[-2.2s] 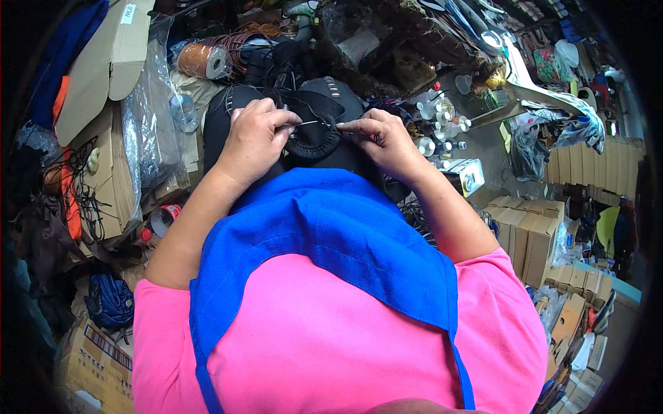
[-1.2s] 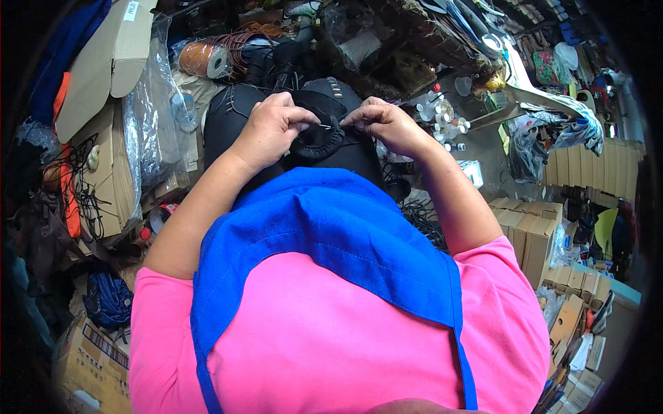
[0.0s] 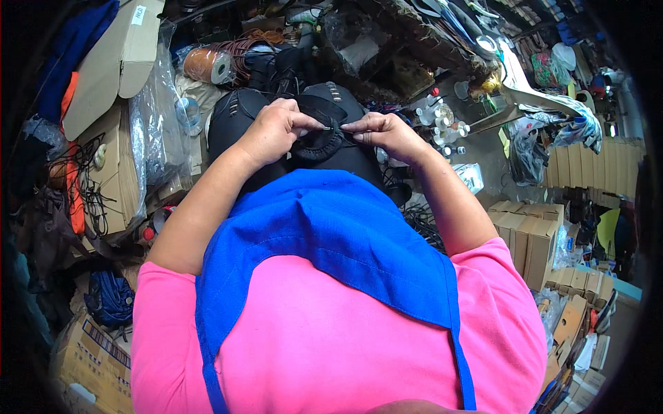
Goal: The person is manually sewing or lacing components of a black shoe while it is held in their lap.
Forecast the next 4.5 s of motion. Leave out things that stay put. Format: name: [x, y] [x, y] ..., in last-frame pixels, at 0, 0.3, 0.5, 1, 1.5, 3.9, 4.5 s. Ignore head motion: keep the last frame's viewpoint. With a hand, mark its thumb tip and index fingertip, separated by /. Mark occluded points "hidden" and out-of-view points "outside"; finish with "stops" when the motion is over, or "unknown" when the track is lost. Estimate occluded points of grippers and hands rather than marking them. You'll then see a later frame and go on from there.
black leather shoe: [317, 128] [317, 129] [317, 129] [325, 132] [322, 129] [303, 127] [314, 138]
black thread: hidden hidden hidden hidden [322, 131] [258, 130] [333, 127]
metal sewing needle: [328, 128] [328, 128] [327, 128] [340, 127] [354, 126] hidden [340, 123]
left hand: [300, 133]/[319, 126] [298, 134]/[318, 127] [304, 133]/[320, 125] [319, 135]/[323, 125] [308, 132]/[310, 126] [27, 189]/[18, 185] [323, 126]/[323, 116]
right hand: [356, 141]/[343, 128] [356, 141]/[343, 129] [352, 139]/[341, 127] [340, 132]/[340, 129] [354, 128]/[354, 123] [500, 176]/[503, 173] [353, 122]/[350, 116]

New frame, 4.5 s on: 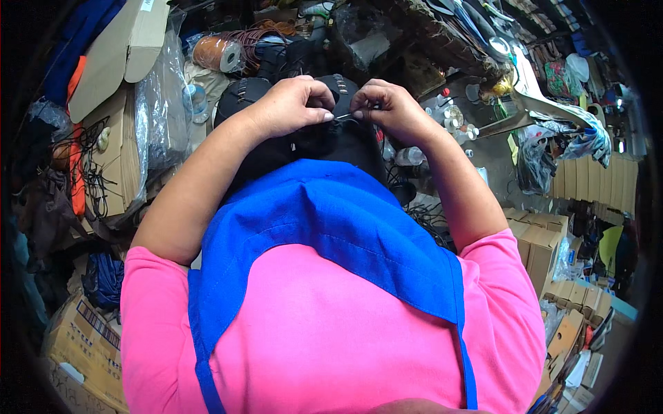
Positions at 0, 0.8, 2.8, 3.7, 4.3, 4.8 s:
black leather shoe: [319, 130] [322, 134] [315, 115] [325, 115] stops
black thread: [338, 120] [341, 125] [305, 117] [326, 117] [250, 113] [247, 110]
metal sewing needle: [345, 116] hidden hidden [366, 157] hidden hidden
left hand: [328, 118]/[328, 109] [327, 128]/[343, 121] [181, 110]/[193, 109] [300, 143]/[305, 121] [311, 158]/[311, 141] [314, 159]/[308, 148]
right hand: [358, 116]/[356, 110] [365, 134]/[353, 128] [430, 107]/[431, 93] [355, 137]/[363, 145] [344, 120]/[352, 119] [345, 130]/[368, 135]

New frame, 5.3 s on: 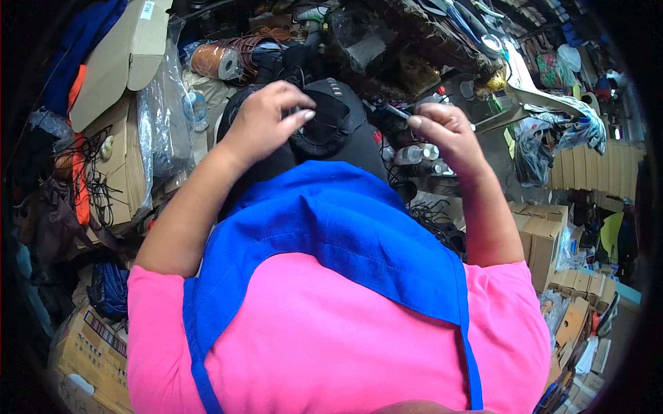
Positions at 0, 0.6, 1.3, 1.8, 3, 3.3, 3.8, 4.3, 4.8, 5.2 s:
black thread: [350, 128] [348, 130] [345, 132] [343, 132] [345, 131] [346, 131] [342, 131] [243, 115] stops
metal sewing needle: hidden hidden hidden hidden hidden hidden hidden [320, 129] [332, 131] [334, 131]
left hand: [307, 118]/[309, 107] [337, 122]/[343, 118] [333, 123]/[345, 119] [333, 123]/[346, 120] [332, 130]/[345, 122] [330, 130]/[343, 122] [305, 114]/[323, 100] [303, 137]/[311, 130] [307, 131]/[321, 126] [314, 133]/[323, 130]
right hand: [402, 127]/[412, 138] [372, 138]/[362, 129] [367, 140]/[361, 132] [363, 143]/[357, 130] [365, 136]/[352, 131] [368, 137]/[358, 128] [358, 139]/[350, 128] [364, 153]/[349, 133] [363, 134]/[348, 130] [363, 137]/[347, 130]

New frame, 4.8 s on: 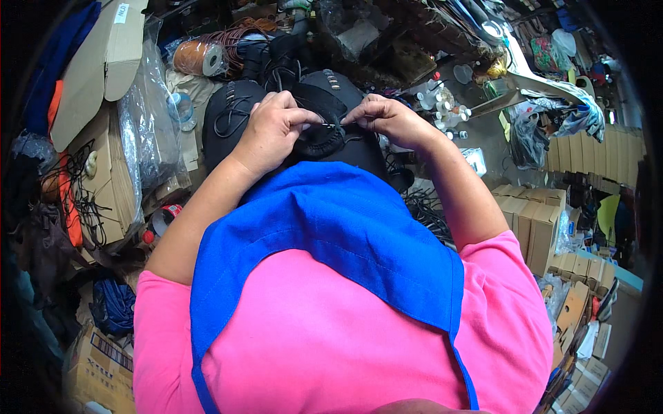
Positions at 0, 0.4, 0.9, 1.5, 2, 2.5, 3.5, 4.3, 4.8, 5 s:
black thread: [230, 116] [231, 116] [235, 117] [242, 115] [243, 120] [244, 120] [335, 123] [290, 123] [305, 133] [299, 122]
metal sewing needle: [327, 125] [329, 125] hidden hidden [356, 122] [352, 120] hidden [391, 117] [381, 116] [378, 116]
left hand: [301, 126]/[315, 120] [307, 128]/[317, 124] [313, 131]/[320, 121] [325, 127]/[324, 121] [315, 127]/[317, 119] [319, 130]/[323, 123] [302, 128]/[306, 122] [187, 140]/[194, 131] [230, 145]/[236, 152] [130, 161]/[128, 153]
right hand: [360, 126]/[344, 123] [360, 129]/[343, 123] [355, 135]/[342, 125] [343, 132]/[346, 128] [359, 134]/[359, 128] [359, 143]/[359, 132] [358, 117]/[361, 102] [405, 120]/[405, 118] [377, 106]/[368, 119] [429, 133]/[425, 124]

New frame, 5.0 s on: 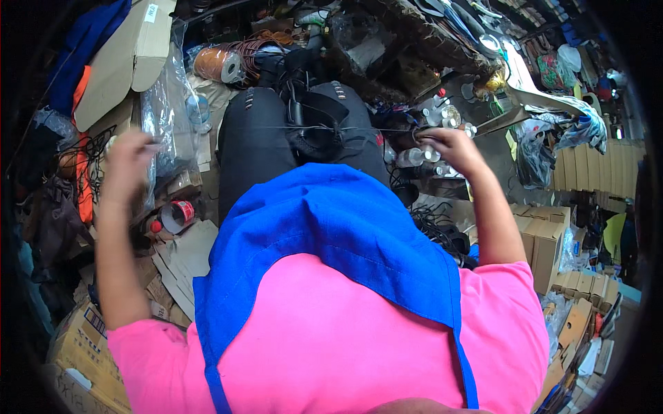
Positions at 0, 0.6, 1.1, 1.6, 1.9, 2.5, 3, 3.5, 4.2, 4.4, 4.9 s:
black leather shoe: [315, 126] [315, 126] [324, 135] [326, 137] [327, 139] [325, 140] [324, 140] [324, 140] [310, 125] stops
black thread: [306, 127] [334, 131] [339, 133] [337, 136] [340, 134] hidden hidden hidden [312, 119] [315, 125] [306, 127]
left hand: [146, 151]/[145, 144] [296, 129]/[309, 105] [329, 131]/[331, 123] [325, 137]/[337, 129] [321, 138]/[336, 131] [322, 131]/[332, 120] [322, 132]/[329, 121] [322, 134]/[325, 122] [258, 70]/[286, 83] [240, 71]/[247, 101] [202, 87]/[202, 114]
right hand: [430, 144]/[427, 135] [384, 132]/[375, 121] [354, 133]/[351, 128] [360, 144]/[349, 134] [361, 136]/[351, 136] [357, 134]/[349, 132] [351, 135]/[343, 131] [348, 138]/[346, 131] [406, 81]/[384, 85] [410, 89]/[405, 120] [428, 92]/[426, 128]

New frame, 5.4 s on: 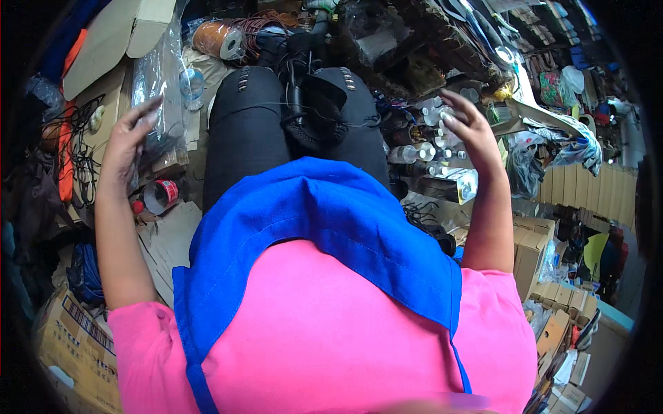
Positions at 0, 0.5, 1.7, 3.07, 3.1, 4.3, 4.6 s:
black leather shoe: [315, 114] [312, 113] [307, 87] [355, 110] [353, 110] [339, 112] [339, 111]
black thread: [290, 110] [301, 113] [286, 110] [353, 68] [350, 68] [274, 95] [299, 113]
left hand: [165, 114]/[170, 110] [304, 71]/[271, 61] [251, 56]/[248, 53] [307, 90]/[308, 84] [303, 91]/[304, 84] [322, 147]/[325, 134] [292, 95]/[297, 76]
right hand: [439, 120]/[436, 97] [334, 117]/[343, 108] [337, 110]/[343, 121] [360, 131]/[362, 136] [358, 129]/[360, 135] [365, 113]/[366, 112] [361, 124]/[366, 127]

